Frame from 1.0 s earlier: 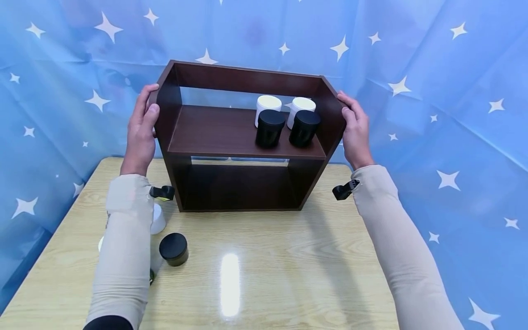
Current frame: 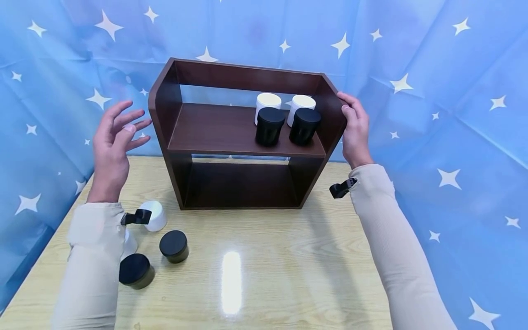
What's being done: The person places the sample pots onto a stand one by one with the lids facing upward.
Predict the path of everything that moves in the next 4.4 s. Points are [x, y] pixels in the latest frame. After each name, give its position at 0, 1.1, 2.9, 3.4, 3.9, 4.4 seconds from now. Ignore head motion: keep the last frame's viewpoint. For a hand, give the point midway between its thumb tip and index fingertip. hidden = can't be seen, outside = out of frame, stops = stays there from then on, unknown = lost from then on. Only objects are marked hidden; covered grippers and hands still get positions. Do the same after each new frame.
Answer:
white sample pot: [127, 243] [127, 243] [119, 241] [118, 234] [117, 225] [116, 216]
left hand: [139, 113] [124, 167] [130, 237] unknown

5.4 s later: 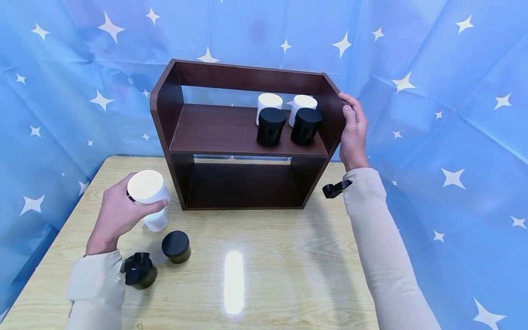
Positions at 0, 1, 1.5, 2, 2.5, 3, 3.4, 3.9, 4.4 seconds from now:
white sample pot: [148, 190] [175, 167] [185, 155] [190, 143] [197, 131] [200, 122] [206, 116] [219, 108] [230, 108]
left hand: [165, 190] [190, 167] [199, 154] [205, 139] [212, 128] [213, 120] [217, 113] [228, 105] [240, 106]

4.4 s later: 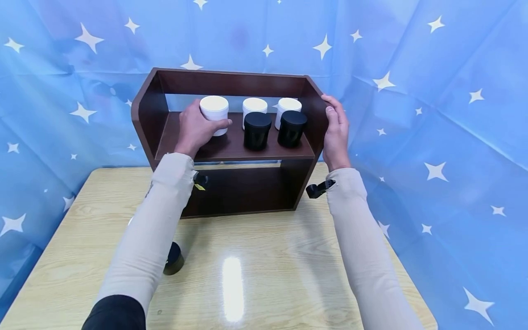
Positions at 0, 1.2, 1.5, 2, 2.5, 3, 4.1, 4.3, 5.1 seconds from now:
left hand: [224, 111] [230, 111] [231, 111] [231, 110] [227, 105] [214, 93] [207, 116] [204, 124] [193, 159]

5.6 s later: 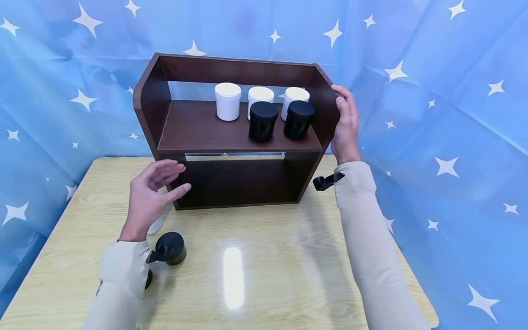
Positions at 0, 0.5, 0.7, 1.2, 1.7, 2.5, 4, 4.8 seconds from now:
white sample pot: [155, 224] [155, 224] [155, 224] [155, 224] [155, 224] [155, 224] [141, 217] [130, 218]
left hand: [189, 173] [170, 193] [161, 198] [137, 204] [125, 208] [123, 218] [155, 217] [147, 217]

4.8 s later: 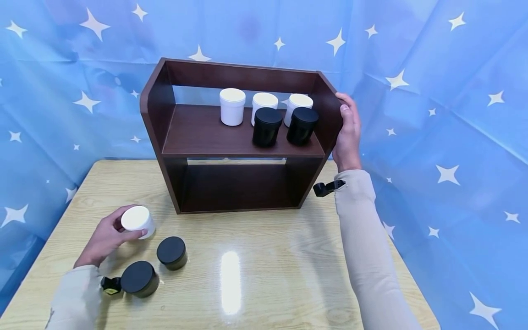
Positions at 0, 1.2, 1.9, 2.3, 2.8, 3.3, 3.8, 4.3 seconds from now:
white sample pot: [138, 222] [128, 217] [134, 210] [149, 207] [162, 194] [171, 182] [184, 155] [193, 134]
left hand: [148, 220] [140, 213] [147, 206] [160, 201] [174, 188] [184, 174] [197, 147] [205, 125]

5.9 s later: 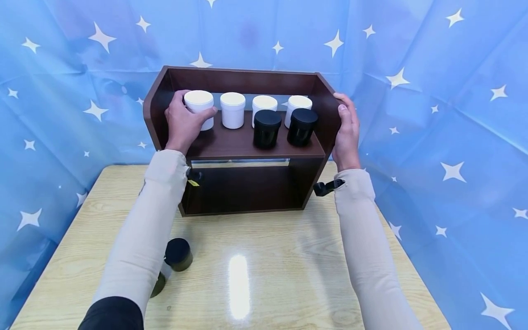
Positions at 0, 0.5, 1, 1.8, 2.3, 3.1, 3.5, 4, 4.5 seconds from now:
left hand: [208, 98] [207, 97] [209, 96] [204, 98] [202, 85] [184, 120] [151, 159] [149, 211] [146, 251]

